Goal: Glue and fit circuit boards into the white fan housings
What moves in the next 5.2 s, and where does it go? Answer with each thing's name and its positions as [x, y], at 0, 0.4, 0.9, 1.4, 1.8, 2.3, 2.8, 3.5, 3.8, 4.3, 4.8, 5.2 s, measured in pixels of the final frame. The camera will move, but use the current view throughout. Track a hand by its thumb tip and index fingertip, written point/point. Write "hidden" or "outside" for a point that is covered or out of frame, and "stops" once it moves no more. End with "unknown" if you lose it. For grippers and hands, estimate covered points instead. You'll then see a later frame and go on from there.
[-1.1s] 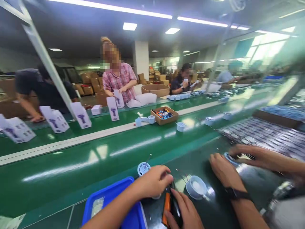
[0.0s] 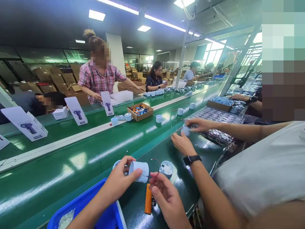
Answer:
black circuit board with orange battery: [151, 198] [153, 193] [146, 195] [144, 197] [144, 197] [145, 197] [147, 196] [147, 196] [147, 198] [151, 202] [149, 196] [145, 194]
pale blue fan housing: [139, 172] [171, 212] [170, 209] [165, 206] [166, 203] [168, 203] [167, 199] [166, 192] [170, 191] [170, 189] [170, 187] [167, 189]
left hand: [143, 169]/[138, 164] [156, 178]/[156, 183] [154, 184]/[155, 177] [151, 187]/[149, 177] [152, 185]/[149, 177] [155, 186]/[151, 178] [156, 182]/[154, 179] [155, 178]/[152, 174] [156, 179]/[152, 175] [156, 199]/[159, 180] [152, 199]/[159, 176] [150, 196]/[152, 171]
right hand: [153, 183]/[150, 176] [176, 181]/[171, 182] [160, 177]/[158, 182] [152, 177]/[152, 185] [155, 164]/[156, 158] [158, 161]/[158, 159] [151, 177]/[150, 183] [166, 179]/[162, 176] [168, 200]/[175, 184] [167, 195]/[172, 181] [165, 195]/[170, 180] [170, 167]/[163, 170]

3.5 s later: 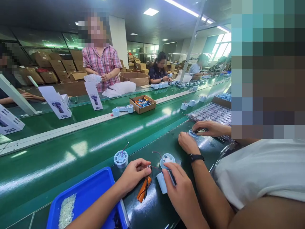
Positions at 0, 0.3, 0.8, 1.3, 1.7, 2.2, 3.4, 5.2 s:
black circuit board with orange battery: [145, 186] [146, 187] [148, 191] [147, 186] [143, 183] [142, 182] [142, 182] [144, 173]
pale blue fan housing: [163, 183] [167, 182] [167, 181] [166, 179] [165, 180] [159, 183] [160, 182] [164, 168]
left hand: [154, 170]/[151, 165] [155, 170]/[151, 166] [154, 189]/[158, 171] [150, 188]/[157, 168] [148, 186]/[151, 162] [146, 180]/[147, 162] [148, 180]/[150, 164] [146, 173]/[149, 163]
right hand: [165, 171]/[161, 168] [165, 190]/[173, 176] [164, 185]/[170, 173] [163, 185]/[168, 172] [169, 160]/[163, 162] [156, 188]/[163, 176] [157, 185]/[163, 171] [164, 165]/[166, 155]

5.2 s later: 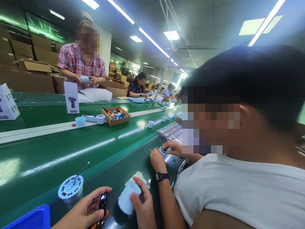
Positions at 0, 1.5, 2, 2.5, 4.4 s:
black circuit board with orange battery: [102, 210] [102, 211] [141, 176] stops
pale blue fan housing: [129, 197] [128, 194] [135, 169] [142, 144] [142, 144]
left hand: [105, 209]/[112, 192] [105, 215]/[111, 193] [86, 219]/[94, 196] outside/[6, 200] unknown

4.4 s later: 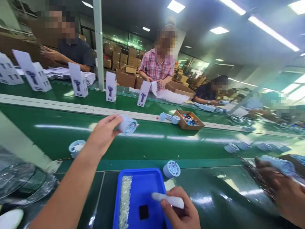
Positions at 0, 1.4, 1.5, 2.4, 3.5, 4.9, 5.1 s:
pale blue fan housing: [128, 125] [132, 133] [134, 133] [136, 135] [164, 147] hidden [124, 132]
white pen-shaped electric screwdriver: [168, 200] [181, 215] [181, 216] [170, 215] [183, 179] [165, 173] [164, 174]
left hand: [125, 116]/[125, 118] [132, 120]/[134, 124] [132, 121]/[134, 124] [134, 122]/[136, 125] [159, 134]/[159, 142] unknown
right hand: [164, 198]/[165, 196] [182, 211]/[179, 208] [180, 213]/[177, 211] [168, 217]/[165, 212] [186, 183]/[183, 176] [182, 175]/[173, 179] [164, 174]/[159, 168]

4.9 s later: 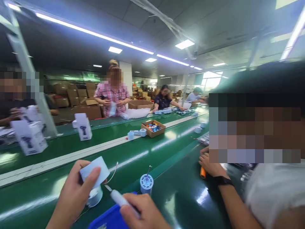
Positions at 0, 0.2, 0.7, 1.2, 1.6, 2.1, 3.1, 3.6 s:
pale blue fan housing: hidden [74, 183] [74, 195] [73, 213] [73, 213] [73, 213] [73, 213] hidden
pale blue fan housing: [94, 196] [94, 196] [102, 196] [86, 172] [82, 174] [92, 174] [109, 179] [110, 181]
white pen-shaped electric screwdriver: [123, 203] [131, 203] outside outside [145, 225] outside [142, 211] [141, 207]
right hand: [136, 195]/[135, 204] [129, 204]/[127, 199] [123, 226]/outside outside [140, 227]/outside outside [143, 216]/[142, 208] [141, 208]/[141, 200]

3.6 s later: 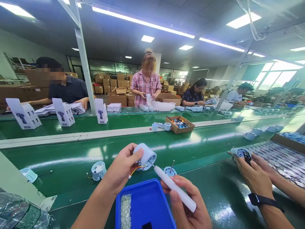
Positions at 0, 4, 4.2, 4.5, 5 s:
pale blue fan housing: [145, 156] [114, 162] [110, 164] stops
pale blue fan housing: [99, 170] [99, 170] [99, 170] [132, 171] [107, 170]
white pen-shaped electric screwdriver: [174, 188] hidden [162, 211] [156, 218] [150, 217]
left hand: [146, 148]/[142, 155] [116, 167]/[118, 159] [130, 168]/[131, 158] [137, 164]/[135, 163] [114, 161]/[108, 163]

